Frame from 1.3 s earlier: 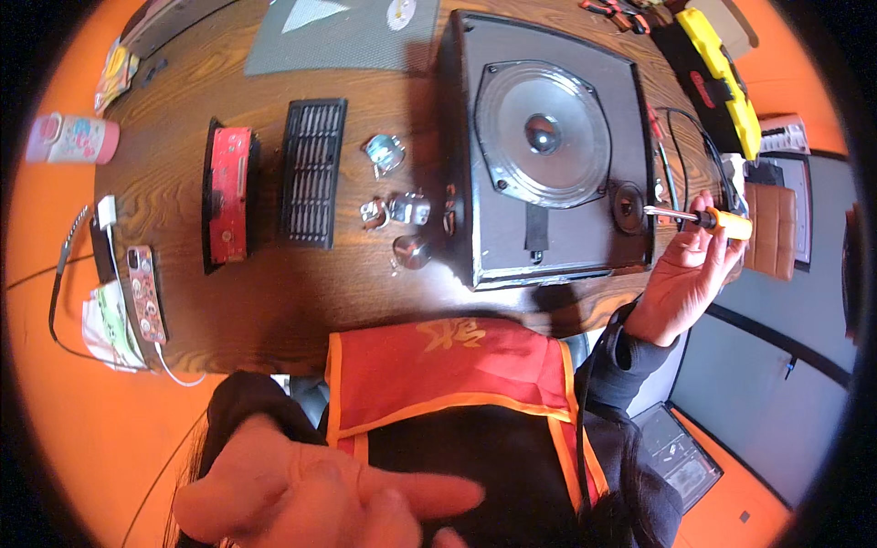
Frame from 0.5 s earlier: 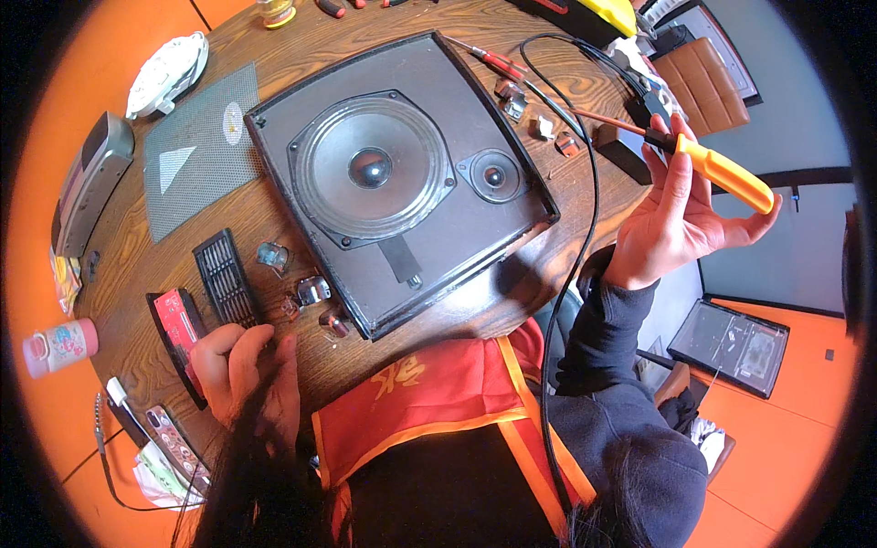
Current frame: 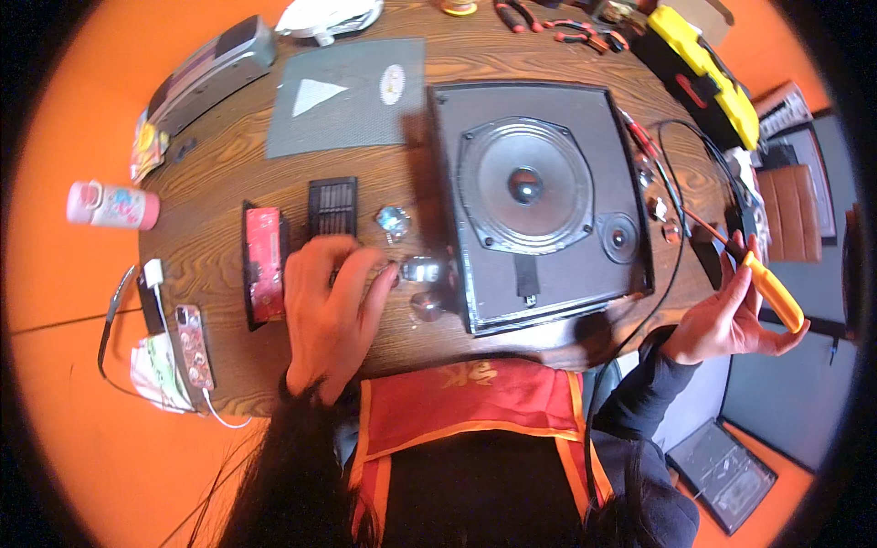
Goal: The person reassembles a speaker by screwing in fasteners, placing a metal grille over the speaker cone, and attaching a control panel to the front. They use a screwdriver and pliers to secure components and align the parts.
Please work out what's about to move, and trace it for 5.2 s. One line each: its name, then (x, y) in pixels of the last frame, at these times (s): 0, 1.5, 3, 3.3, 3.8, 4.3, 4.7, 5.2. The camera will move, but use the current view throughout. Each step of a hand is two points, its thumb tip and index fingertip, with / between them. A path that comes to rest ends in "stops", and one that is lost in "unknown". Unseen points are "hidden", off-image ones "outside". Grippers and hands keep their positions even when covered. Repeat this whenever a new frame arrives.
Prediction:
yellow-handled screwdriver: (745, 259) (682, 239) (683, 233) (705, 204) (688, 177) (693, 189) (693, 198) (694, 200)
left hand: (384, 272)/(376, 256) (589, 209)/(605, 186) (578, 205)/(602, 195) (549, 236)/(565, 218) (588, 240)/(608, 202) (584, 232)/(617, 206) (598, 228)/(613, 217) (584, 239)/(614, 221)
right hand: (748, 261)/(803, 309) (690, 246)/(760, 264) (693, 240)/(720, 249) (713, 214)/(744, 221) (699, 187)/(715, 174) (705, 198)/(713, 182) (706, 207)/(707, 188) (707, 209)/(707, 189)

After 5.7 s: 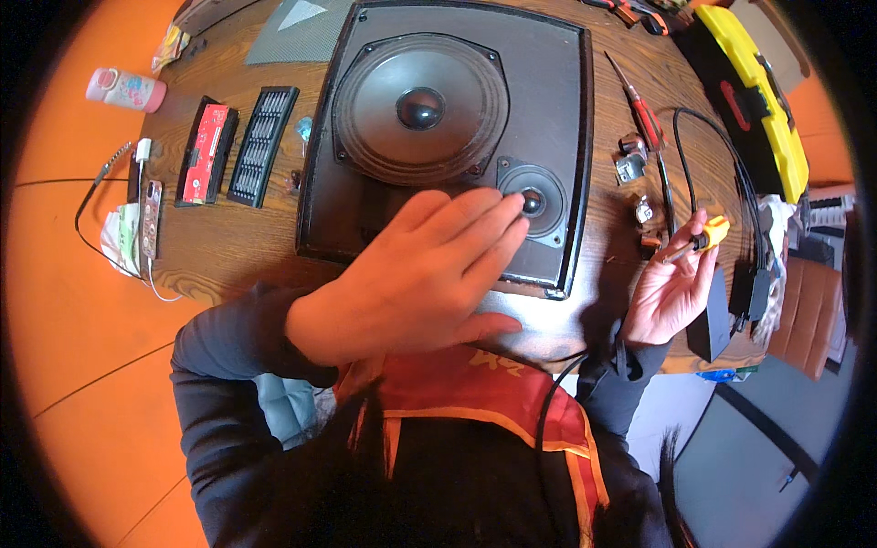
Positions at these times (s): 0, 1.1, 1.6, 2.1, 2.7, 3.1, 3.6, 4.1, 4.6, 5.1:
yellow-handled screwdriver: (700, 241) (707, 230) (684, 231) (680, 220) (666, 222) (649, 226) (667, 246) (645, 273) (730, 214) (703, 189)
small black screw: hidden hidden hidden hidden (484, 200) (488, 215) (490, 214) (491, 217) (499, 207) (519, 200)
left hand: (498, 318)/(520, 225) (287, 100)/(286, 92) (360, 28)/(353, 22) (413, 17)/(416, 7) (457, 199)/(456, 151) (461, 215)/(459, 169) (462, 209)/(451, 170) (457, 212)/(474, 165) (470, 291)/(502, 244) (501, 216)/(516, 200)
right hand: (713, 253)/(715, 218) (714, 244)/(714, 204) (692, 241)/(701, 192) (693, 233)/(720, 201) (683, 239)/(787, 245) (675, 279)/(754, 223) (693, 282)/(741, 236) (663, 331)/(668, 251) (748, 233)/(774, 190) (730, 216)/(799, 206)

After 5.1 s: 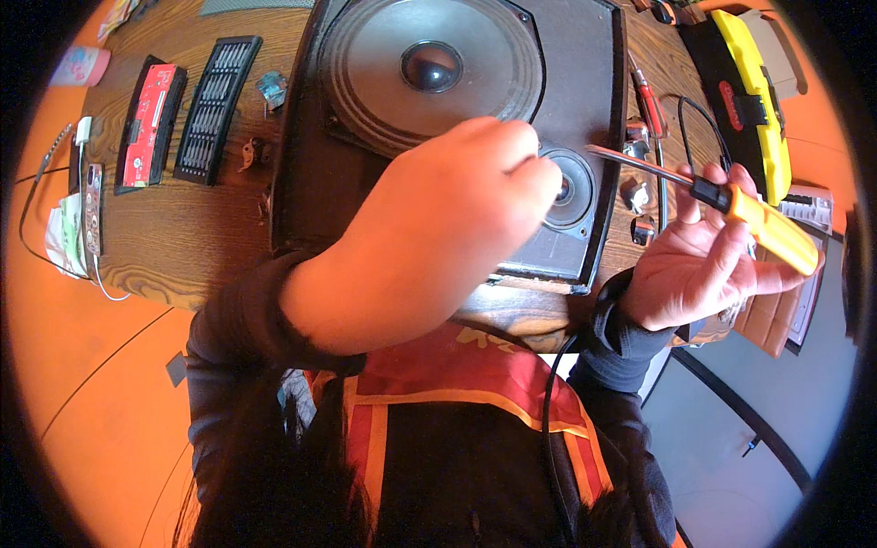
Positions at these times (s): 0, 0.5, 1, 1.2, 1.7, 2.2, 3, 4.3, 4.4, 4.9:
yellow-handled screwdriver: (724, 199) (744, 288) (742, 277) (746, 270) (758, 141) (705, 132) (667, 71) (633, 49) (638, 49) (661, 54)
small black screw: (563, 193) (604, 193) (603, 204) (601, 207) (562, 101) (547, 115) (541, 108) hidden hidden hidden
left hand: (522, 201)/(541, 185) (579, 162)/(593, 196) (580, 182)/(580, 206) (578, 197)/(574, 213) (538, 101)/(536, 88) (525, 131)/(526, 114) (529, 121)/(528, 101) (540, 126)/(526, 114) (540, 124)/(522, 114) (552, 111)/(537, 92)
right hand: (750, 234)/(804, 236) (754, 347)/(789, 297) (754, 342)/(775, 275) (763, 319)/(804, 287) unknown

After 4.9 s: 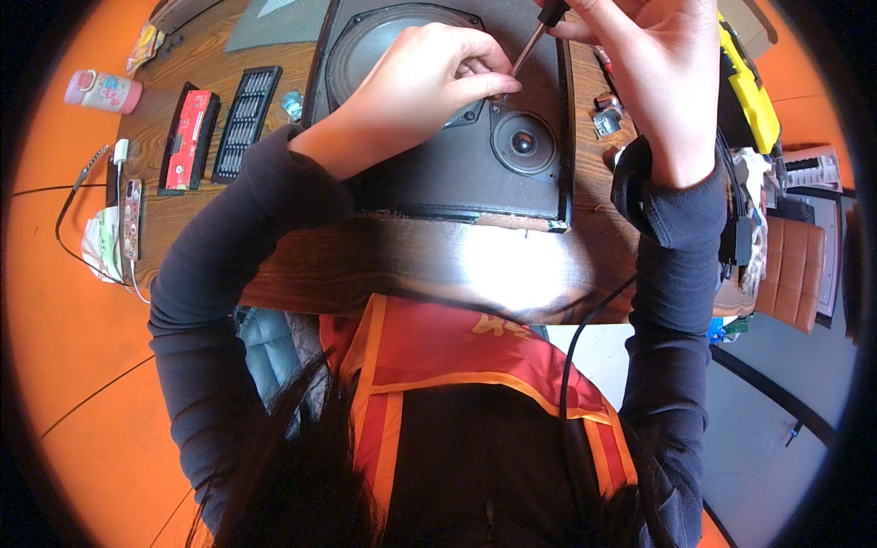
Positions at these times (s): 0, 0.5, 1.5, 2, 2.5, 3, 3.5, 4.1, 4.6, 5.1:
yellow-handled screwdriver: (555, 10) (546, 17) (644, 68) (650, 72) (650, 74) (652, 75) (642, 79) (588, 73) (568, 66) (619, 83)
small black screw: hidden hidden (501, 107) (504, 109) (503, 107) (502, 105) (501, 103) (502, 104) (489, 112) (523, 119)
left hand: (512, 90)/(501, 80) (505, 100)/(505, 87) (485, 104)/(482, 100) (496, 108)/(492, 96) (494, 106)/(493, 95) (495, 109)/(495, 96) (489, 108)/(505, 91) (492, 106)/(508, 81) (510, 228)/(530, 202) (510, 294)/(535, 277)

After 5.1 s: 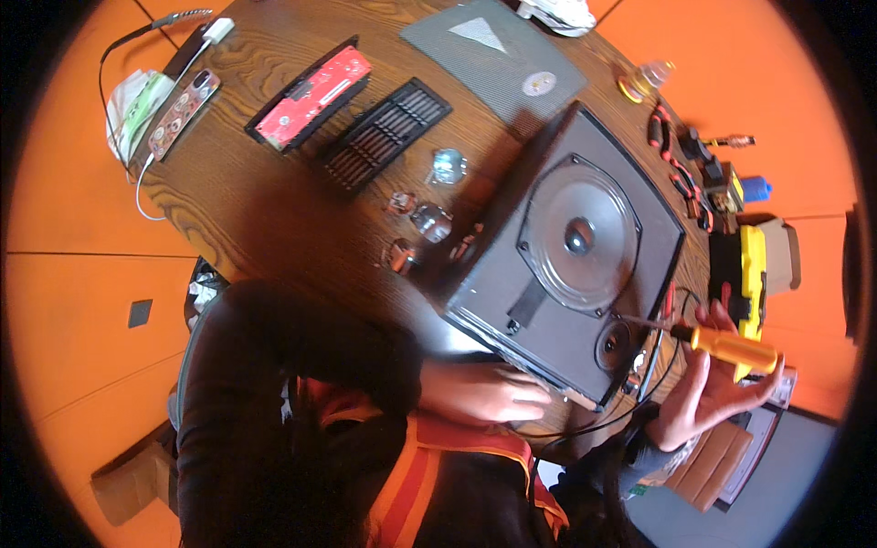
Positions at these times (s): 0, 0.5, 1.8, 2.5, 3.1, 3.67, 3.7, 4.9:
yellow-handled screwdriver: (689, 334) (686, 343) (688, 335) (710, 347) (702, 349) (703, 353) (702, 354) (681, 345)
small black screw: (615, 315) (613, 319) (610, 310) (630, 330) (624, 326) (629, 331) (629, 330) (607, 321)
left hand: (512, 419)/(537, 414) (506, 429)/(535, 414) (499, 430)/(513, 417) (550, 417)/(567, 409) (547, 420)/(560, 417) (547, 417)/(559, 420) (547, 417)/(559, 421) (499, 413)/(514, 405)
right hand: (703, 344)/(776, 348) (702, 341)/(779, 360) (706, 334)/(793, 351) (719, 349)/(778, 356) (721, 345)/(786, 369) (732, 362)/(775, 352) (731, 363)/(780, 356) (701, 349)/(784, 359)

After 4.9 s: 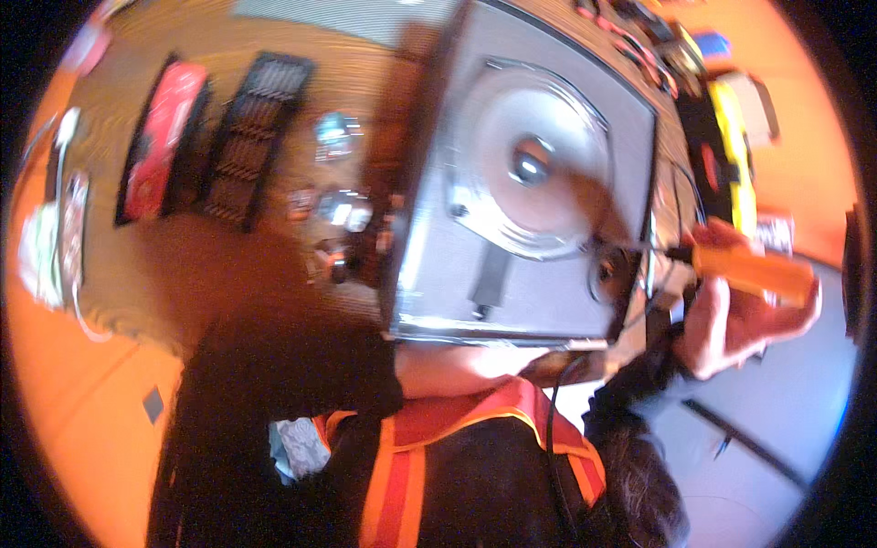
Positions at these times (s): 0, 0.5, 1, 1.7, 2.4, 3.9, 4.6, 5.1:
yellow-handled screwdriver: (691, 256) (691, 245) (684, 250) (690, 251) (687, 251) (693, 240) (711, 276) (700, 272)
small black screw: (595, 242) (595, 232) (599, 233) (596, 233) (597, 235) (595, 233) (568, 220) hidden
left hand: (508, 362)/(520, 342) (496, 368)/(504, 344) (496, 366)/(501, 344) (489, 367)/(492, 352) (507, 361)/(509, 348) (490, 368)/(499, 350) (510, 404)/(527, 393) (514, 385)/(578, 348)
right hand: (717, 264)/(808, 266) (711, 236)/(816, 248) (718, 266)/(821, 256) (716, 263)/(815, 255) (706, 249)/(807, 262) (725, 239)/(803, 234) (725, 296)/(739, 315) (713, 290)/(727, 310)

